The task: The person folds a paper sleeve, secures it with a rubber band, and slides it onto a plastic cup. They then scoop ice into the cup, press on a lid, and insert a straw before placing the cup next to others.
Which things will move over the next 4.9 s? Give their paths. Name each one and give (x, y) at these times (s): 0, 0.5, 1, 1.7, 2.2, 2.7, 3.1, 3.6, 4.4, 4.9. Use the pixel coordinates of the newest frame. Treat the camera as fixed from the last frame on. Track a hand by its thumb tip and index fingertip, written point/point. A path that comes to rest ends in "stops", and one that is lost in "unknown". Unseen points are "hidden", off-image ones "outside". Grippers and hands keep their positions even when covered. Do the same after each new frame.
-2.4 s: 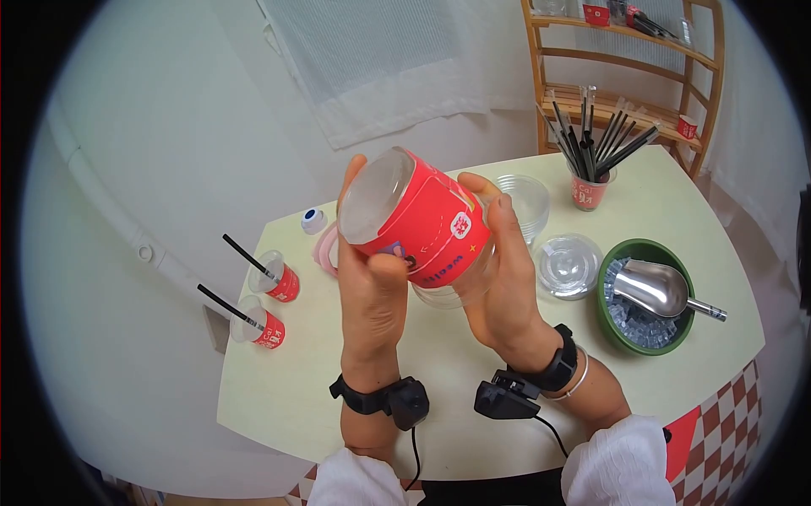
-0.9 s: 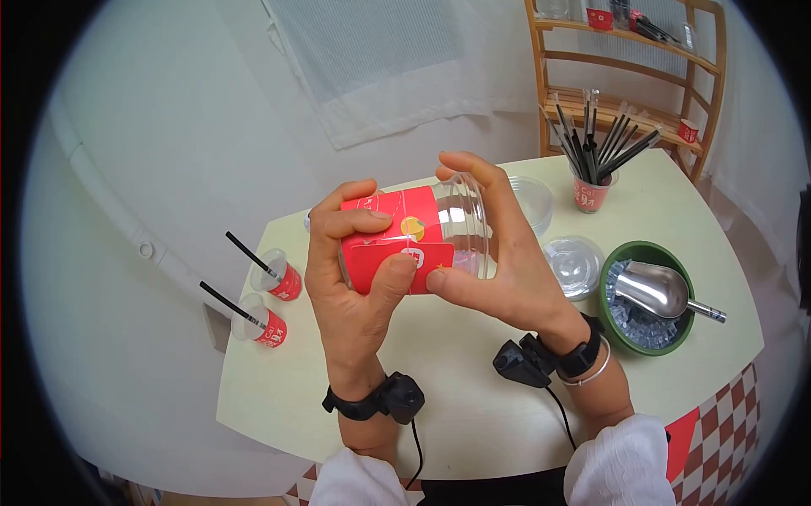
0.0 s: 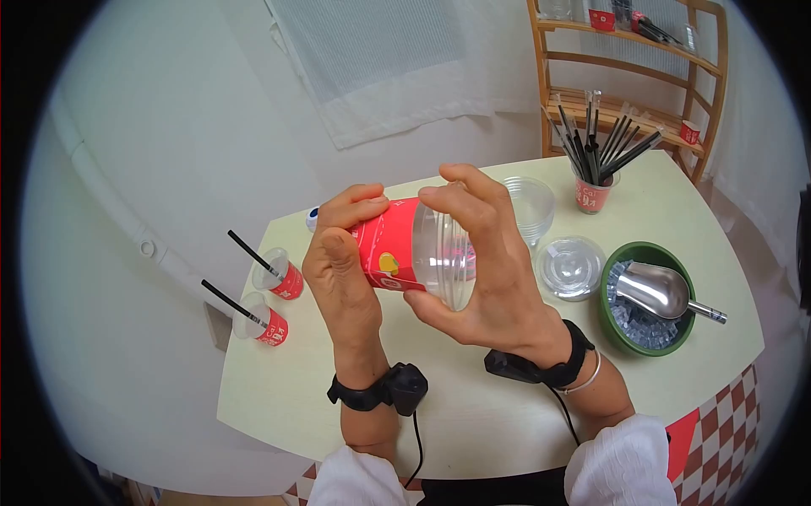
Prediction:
clear plastic cup with red paper sleeve: (405, 248) (427, 230) (413, 234) (357, 200) (346, 198) (433, 206) (537, 273) (559, 345) (591, 321) (592, 323)
metal ice scoop: (656, 290) (656, 290) (656, 290) (656, 290) (656, 290) (656, 290) (656, 290) (665, 283) (682, 281) (690, 279)
left hand: (325, 236)/(382, 206) (449, 260)/(427, 214) (405, 244)/(401, 220) (298, 213)/(357, 178) (274, 227)/(337, 178) (368, 216)/(423, 188) (485, 285)/(554, 255) (539, 358)/(569, 307) (582, 323)/(601, 298) (585, 328)/(601, 298)
right hand: (419, 284)/(427, 192) (452, 258)/(460, 167) (445, 302)/(449, 159) (505, 451)/(498, 443) outside (494, 309)/(452, 279) (693, 296)/(689, 278) (708, 306)/(702, 295) (707, 283)/(711, 288) (725, 251)/(708, 248)

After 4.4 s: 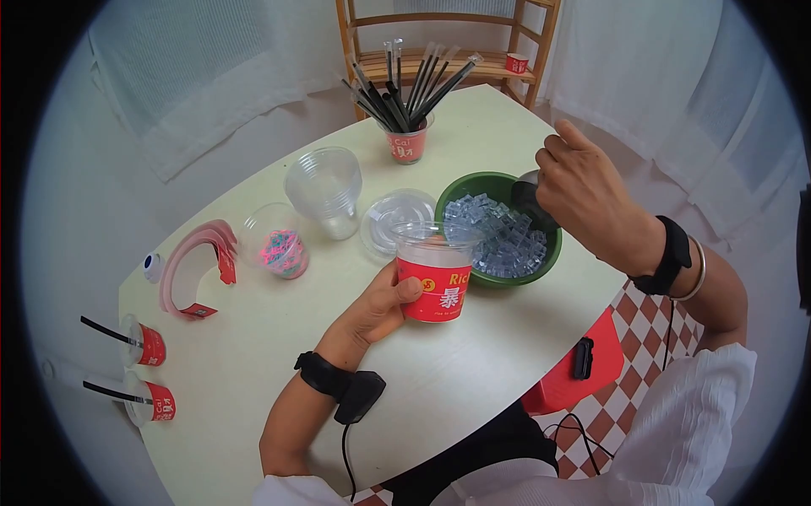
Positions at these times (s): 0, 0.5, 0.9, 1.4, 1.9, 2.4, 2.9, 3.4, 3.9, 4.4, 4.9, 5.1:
clear plastic cup with red paper sleeve: (435, 275) (437, 275) (437, 275) (434, 272) (434, 273) (433, 273) (419, 263) stops
metal ice scoop: (530, 199) (540, 195) (528, 202) (519, 219) (520, 222) (520, 222) (517, 216) (509, 211) (505, 208) (504, 211) (506, 218) (505, 218)
left hand: (420, 282)/(441, 245) (425, 286)/(442, 245) (426, 287)/(440, 242) (425, 284)/(439, 241) (422, 286)/(440, 241) (419, 287)/(441, 240) (405, 276)/(427, 233) stops
right hand: (562, 192)/(568, 196) (576, 156)/(553, 158) (571, 174)/(549, 169) (566, 205)/(547, 197) (570, 217)/(556, 204) (571, 222)/(558, 209) (569, 217)/(556, 204) (560, 210)/(548, 198) (558, 198)/(545, 188) (557, 202)/(540, 191) (562, 215)/(547, 206) (560, 218)/(546, 207)

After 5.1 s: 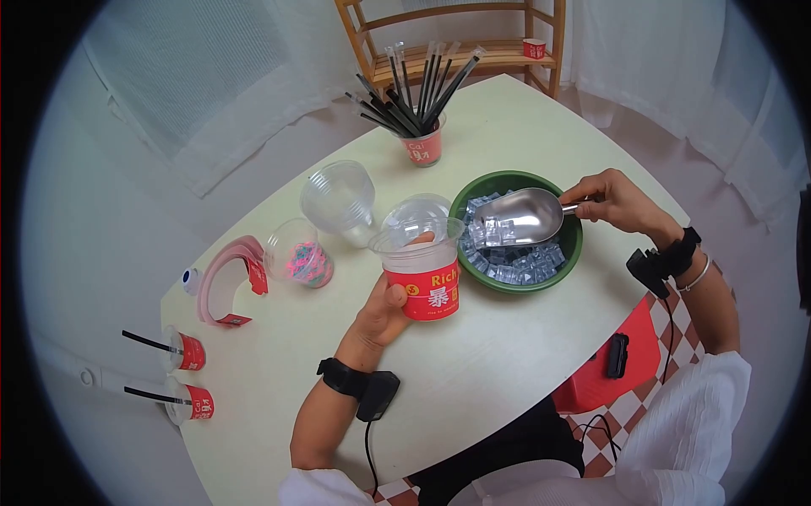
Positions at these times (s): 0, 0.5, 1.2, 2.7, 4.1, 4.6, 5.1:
clear plastic cup with red paper sleeve: (422, 271) (426, 282) (433, 293) (423, 294) (426, 325) (421, 314) (393, 360)
metal ice scoop: (521, 218) (519, 204) (512, 198) (509, 194) (513, 210) (503, 214) (503, 214)
left hand: (403, 290)/(433, 237) (425, 321)/(422, 247) (428, 340)/(433, 261) (415, 326)/(422, 259) (405, 372)/(436, 289) (405, 368)/(432, 281) (385, 409)/(393, 315)
right hand: (578, 215)/(562, 203) (578, 216)/(565, 200) (586, 194)/(574, 178) (572, 184)/(560, 176) (569, 210)/(557, 195) (519, 277)/(493, 268) (412, 349)/(377, 338)

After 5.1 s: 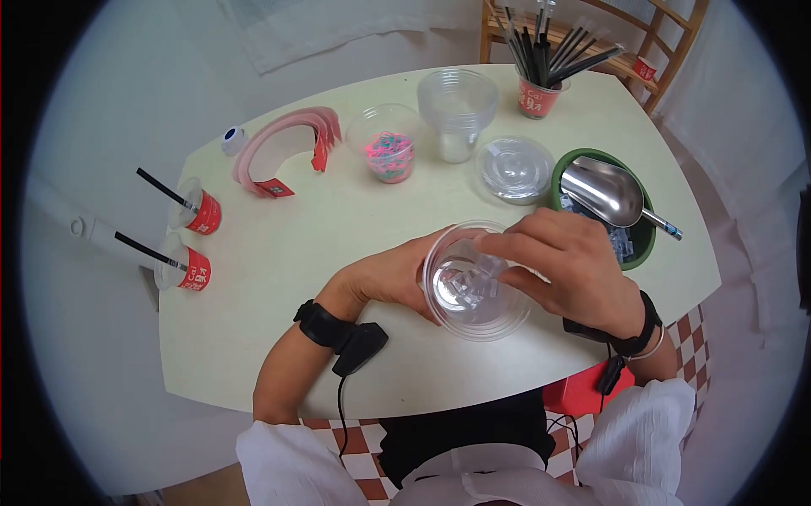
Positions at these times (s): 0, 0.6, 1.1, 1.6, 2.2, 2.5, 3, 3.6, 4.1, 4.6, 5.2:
clear plastic cup with red paper sleeve: (471, 282) (439, 293) (447, 302) (445, 306) (441, 285) (430, 283) (427, 277) (429, 284) (426, 276) (424, 276) (446, 274)
clear plastic lid: (516, 168) (516, 168) (504, 158) (505, 157) (495, 212) (480, 261) (502, 255) (493, 251) (488, 248) (484, 248) (489, 243)
left hand: (441, 334)/(486, 235) (404, 352)/(458, 252) (411, 351)/(460, 258) (408, 356)/(460, 263) (411, 341)/(449, 247) (408, 330)/(447, 248) (412, 302)/(445, 245) (413, 288)/(445, 247) (417, 272)/(434, 235) (419, 269)/(434, 236) (444, 309)/(446, 244)
right hand: (512, 274)/(493, 248) (513, 206)/(518, 194) (515, 191)/(513, 187) (510, 191)/(506, 188) (519, 188)/(508, 189) (486, 218)/(476, 226) (479, 225)/(471, 231) (475, 291)/(450, 203) (457, 315)/(445, 207) (443, 309)/(440, 207) (456, 296)/(449, 200)

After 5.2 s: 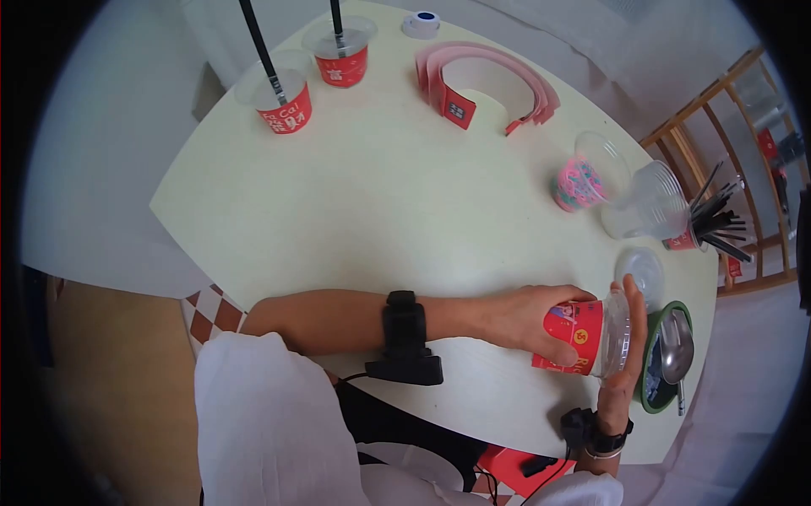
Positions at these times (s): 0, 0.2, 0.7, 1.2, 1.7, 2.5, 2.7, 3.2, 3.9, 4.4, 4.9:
clear plastic cup with red paper sleeve: (578, 336) (575, 335) (582, 338) (579, 344) (576, 345) (578, 336) (583, 332) (580, 317) (575, 330) (560, 335) (561, 330)
clear plastic lid: (617, 335) (619, 334) (609, 327) (618, 326) (612, 324) (610, 308) (610, 309) (594, 315) (581, 328) (564, 335) (563, 329)
black straw: hidden hidden hidden hidden hidden hidden hidden (715, 340) (725, 362) (733, 373) (733, 366)
left hand: (569, 369)/(584, 306) (573, 359)/(580, 304) (591, 324)/(583, 313) (592, 338)/(580, 328) (595, 340)/(577, 326) (582, 359)/(590, 309) (582, 359)/(591, 305) (563, 370)/(586, 276) (551, 372)/(588, 287) (536, 375)/(568, 295) (534, 373)/(569, 290)
right hand: (625, 384)/(627, 284) (616, 381)/(616, 302) (669, 384)/(673, 308) (639, 362)/(637, 322) (611, 364)/(637, 334) (717, 224)/(727, 237) (732, 220)/(740, 228) (784, 358)/(764, 331) (766, 390)/(758, 339) (748, 396)/(749, 361) (755, 383)/(752, 346)

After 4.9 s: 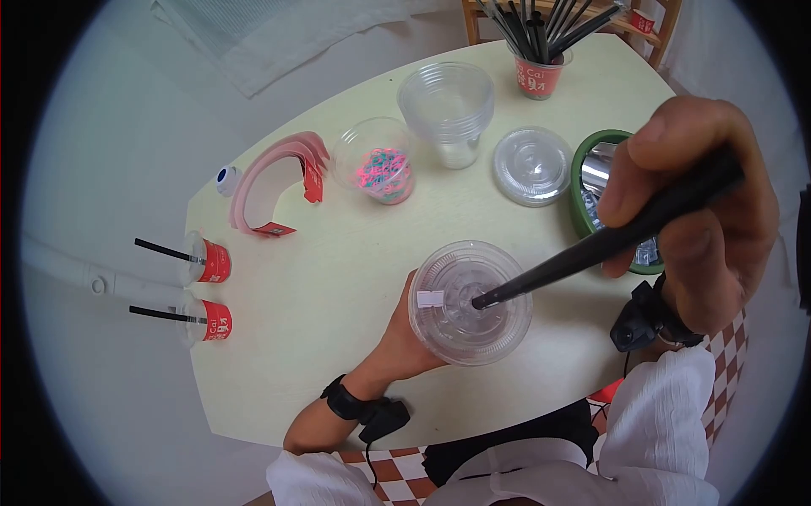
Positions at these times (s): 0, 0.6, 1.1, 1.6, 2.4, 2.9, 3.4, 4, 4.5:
clear plastic cup with red paper sleeve: (468, 305) (467, 306) (460, 299) (439, 288) (401, 273) (294, 389) (214, 394) (210, 378) (210, 378)
clear plastic lid: (470, 302) (471, 302) (461, 295) (437, 275) (382, 233) (263, 380) (199, 396) (196, 380) (196, 380)
black straw: (606, 243) (569, 252) (515, 250) (420, 200) (347, 188) (190, 356) (171, 393) (168, 380) (168, 380)
left hand: (475, 359)/(444, 267) (475, 357)/(445, 270) (473, 355)/(447, 264) (460, 346)/(448, 269) (369, 284)/(404, 236) (330, 413)/(287, 317) (225, 388)/(201, 388) (232, 388)/(212, 392) (280, 240)/(281, 223)
right hand: (692, 241)/(651, 136) (569, 293)/(585, 190) (515, 270)/(521, 217) (506, 198)/(519, 135) (445, 420)/(437, 412) (431, 402)/(428, 403) stops

